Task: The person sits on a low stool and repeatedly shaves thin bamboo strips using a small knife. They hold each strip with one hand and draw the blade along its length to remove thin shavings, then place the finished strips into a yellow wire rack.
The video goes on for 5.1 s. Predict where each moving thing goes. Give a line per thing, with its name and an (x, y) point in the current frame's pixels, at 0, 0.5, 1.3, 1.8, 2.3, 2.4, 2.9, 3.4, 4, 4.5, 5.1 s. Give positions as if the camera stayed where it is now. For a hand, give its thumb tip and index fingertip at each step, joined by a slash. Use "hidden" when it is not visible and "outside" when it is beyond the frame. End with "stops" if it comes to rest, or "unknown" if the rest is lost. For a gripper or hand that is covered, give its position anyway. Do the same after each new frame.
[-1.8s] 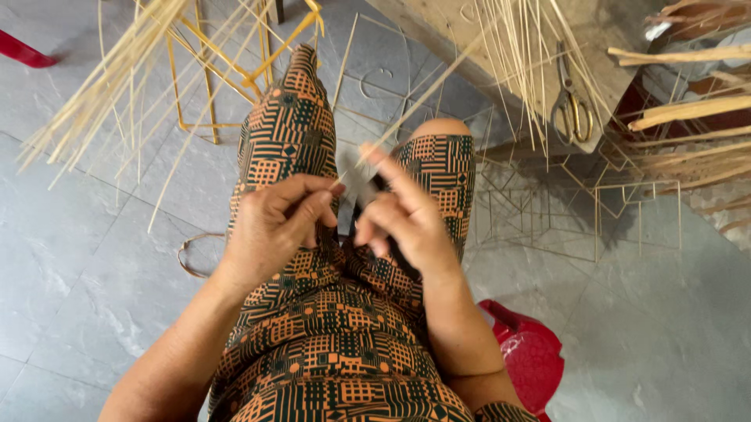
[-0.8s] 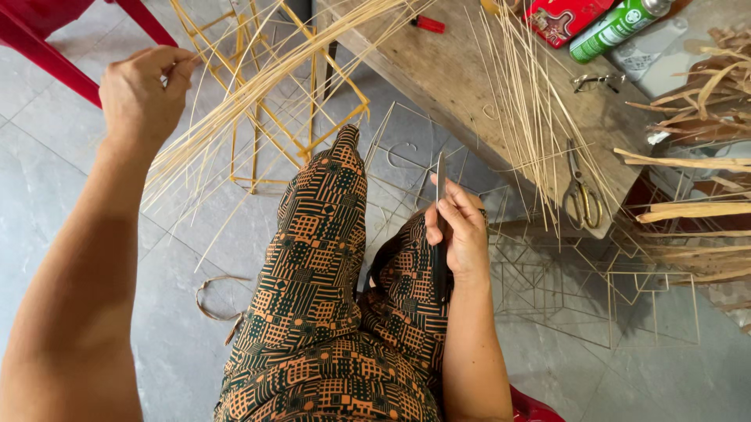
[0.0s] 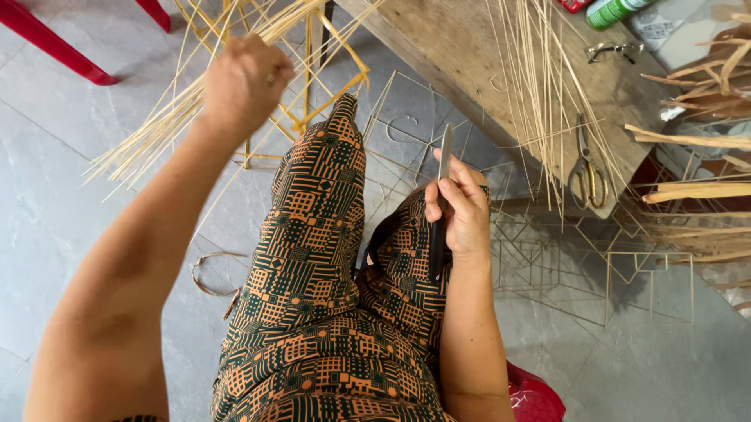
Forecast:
small knife with black handle: (440, 202) (443, 202) (448, 204) (420, 239) (417, 246) (422, 247) (469, 237) (444, 237) (555, 222) (404, 252) (497, 213)
thin bamboo strip: hidden hidden (385, 124) (455, 184) (456, 187) (460, 194) (425, 226) (396, 228) (360, 242) (437, 186) (449, 194)
left hand: (289, 72)/(282, 73) (303, 78)/(289, 75) (332, 166)/(337, 170) (371, 239)/(375, 230) (372, 244)/(378, 236) (371, 248)/(380, 241) (337, 265)/(346, 256) (344, 256)/(350, 243) (302, 265)/(312, 252) (364, 236)/(372, 231) (325, 229)/(330, 220)
right hand: (443, 179)/(437, 153) (447, 178)/(442, 151) (451, 185)/(446, 156) (416, 233)/(415, 189) (414, 240)/(409, 201) (417, 242)/(406, 209) (472, 233)/(460, 200) (443, 225)/(429, 198) (574, 195)/(575, 168) (403, 258)/(394, 207) (503, 199)/(502, 167)

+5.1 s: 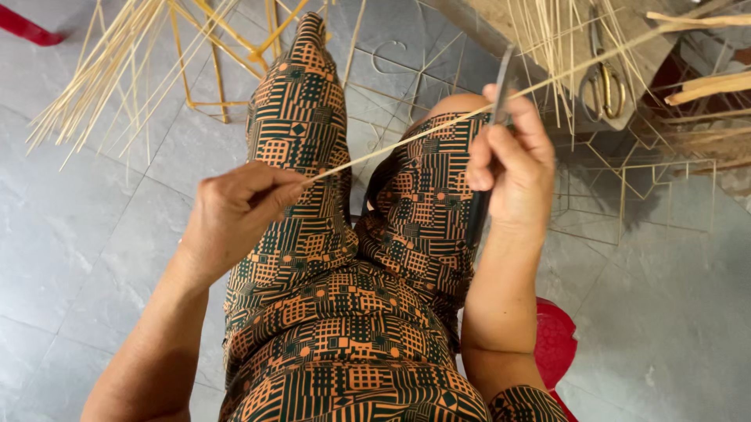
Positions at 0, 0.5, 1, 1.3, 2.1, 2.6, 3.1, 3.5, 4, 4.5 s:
small knife with black handle: (490, 147) (415, 183) (385, 195) (390, 195) (411, 185) (448, 166) (511, 143) (565, 142) (465, 176) (380, 185)
thin bamboo strip: (434, 130) (411, 116) (435, 127) (443, 133) (440, 133) (428, 144) (420, 150) (395, 160) (350, 115) (401, 119)
left hand: (301, 186)/(306, 176) (323, 179)/(328, 171) (345, 187)/(351, 182) (339, 195)/(344, 193) (341, 196)/(346, 191) (313, 209)/(319, 204) (270, 223)/(280, 215) (246, 226)/(257, 221) (286, 178)/(306, 184) (337, 182)/(348, 180)
right hand: (496, 129)/(492, 93) (414, 177)/(414, 120) (385, 195)/(372, 155) (392, 190)/(375, 162) (411, 175)/(389, 151) (456, 152)/(434, 128) (523, 118)/(508, 94) (602, 93)/(599, 66) (465, 153)/(457, 112) (377, 181)/(358, 152)

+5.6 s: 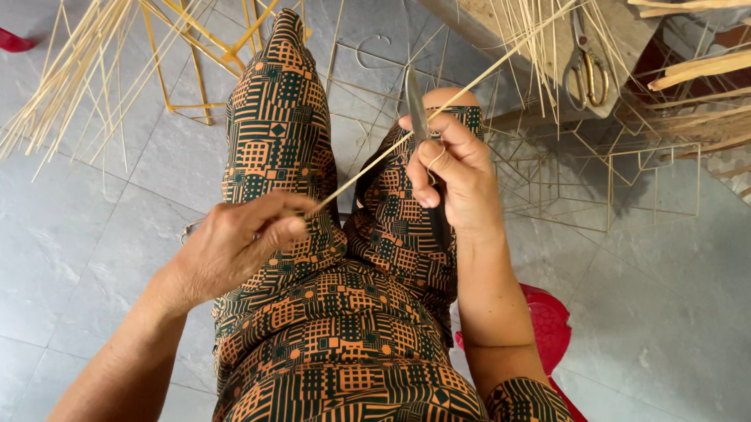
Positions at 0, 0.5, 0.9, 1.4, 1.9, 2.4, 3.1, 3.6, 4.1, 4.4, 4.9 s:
small knife with black handle: (426, 156) (420, 162) (395, 183) (427, 152) (538, 129) (469, 126) (448, 114) (446, 108) (449, 108) (451, 110) (449, 115)
thin bamboo strip: (405, 137) (423, 120) (424, 124) (422, 136) (361, 166) outside outside outside stops
left hand: (305, 223)/(314, 207) (334, 193)/(342, 192) (331, 204)/(339, 204) (306, 218)/(316, 213) (241, 237)/(252, 233) (55, 15)/(68, 19) outside outside outside outside outside
right hand: (424, 143)/(405, 127) (417, 151)/(394, 135) (400, 168)/(379, 139) (434, 137)/(413, 132) (571, 79)/(556, 62) (479, 94)/(476, 68) (457, 83)/(452, 59) (452, 82)/(447, 56) (456, 82)/(453, 55) (458, 81)/(451, 64) (455, 83)/(452, 58)

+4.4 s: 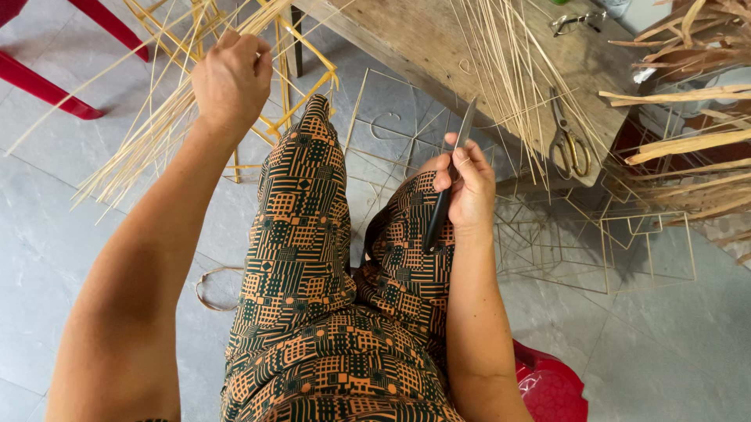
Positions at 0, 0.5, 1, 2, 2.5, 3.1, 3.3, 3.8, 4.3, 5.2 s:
small knife with black handle: (452, 173) (450, 177) (433, 188) (430, 217) (492, 194) (535, 189) (503, 203) (422, 215) (412, 215) (393, 227)
thin bamboo strip: (282, 47) (283, 66) (344, 113) (359, 221) (342, 235) (309, 222) (333, 177) (384, 201) (379, 202) (387, 192)
left hand: (265, 54)/(262, 55) (270, 74)/(274, 79) (278, 173)/(279, 169) (309, 251)/(317, 246) (287, 266)/(296, 260) (263, 258)/(274, 252) (280, 236)/(294, 226) (331, 231)/(340, 228) (330, 235)/(338, 237) (341, 226)/(350, 223)
right hand: (457, 149)/(452, 135) (455, 151)/(452, 130) (433, 169)/(434, 131) (428, 203)/(415, 179) (491, 176)/(483, 150) (549, 160)/(550, 134) (511, 177)/(511, 147) (416, 206)/(406, 173) (409, 204)/(395, 185) (388, 217)/(380, 184)

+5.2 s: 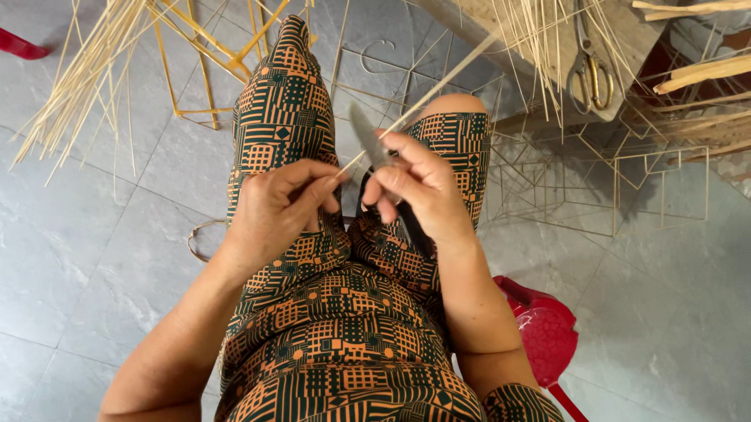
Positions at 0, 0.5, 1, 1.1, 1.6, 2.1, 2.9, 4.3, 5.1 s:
small knife with black handle: (390, 179) (419, 158) (440, 154) (427, 163) (423, 167) (415, 148) (405, 162) (468, 136) (463, 135)
thin bamboo strip: (381, 138) (378, 144) (373, 127) (377, 127) (360, 114) (375, 123) (381, 132) hidden hidden
left hand: (331, 180)/(341, 176) (316, 187)/(326, 193) (310, 181)/(320, 185) (313, 181)/(322, 183) (304, 173)/(314, 176) (321, 177)/(327, 179) (331, 175)/(336, 175) (226, 9)/outside (270, 37)/(289, 29)
right hand: (384, 168)/(373, 130) (416, 145)/(398, 120) (445, 145)/(454, 83) (427, 151)/(441, 85) (426, 146)/(418, 103) (421, 124)/(438, 70) (403, 149)/(386, 122) (473, 107)/(476, 84) (469, 103)/(467, 82)

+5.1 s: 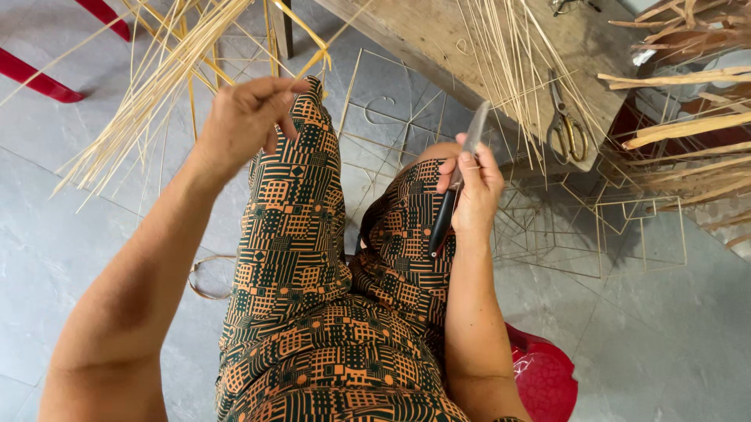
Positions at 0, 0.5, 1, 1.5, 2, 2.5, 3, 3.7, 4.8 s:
small knife with black handle: (459, 178) (410, 184) (411, 189) (543, 181) (404, 222) (370, 225) (363, 225) (535, 173) (392, 214)
thin bamboo strip: (307, 67) (359, 177) (338, 196) (317, 205) (379, 193) (402, 166) (388, 167) (352, 192) (317, 196)
left hand: (293, 93)/(309, 85) (310, 217)/(326, 211) (287, 231)/(299, 223) (264, 242)/(280, 238) (341, 217)/(352, 211) (330, 216)/(340, 207) (321, 212)/(328, 206) (260, 234)/(273, 230) (275, 224)/(281, 215)
right hand: (463, 151)/(462, 132) (407, 173)/(407, 133) (409, 174)/(403, 146) (566, 150)/(574, 126) (402, 209)/(396, 174) (371, 221)/(361, 188) (358, 219)/(348, 188) (545, 150)/(554, 116) (387, 192)/(374, 161)

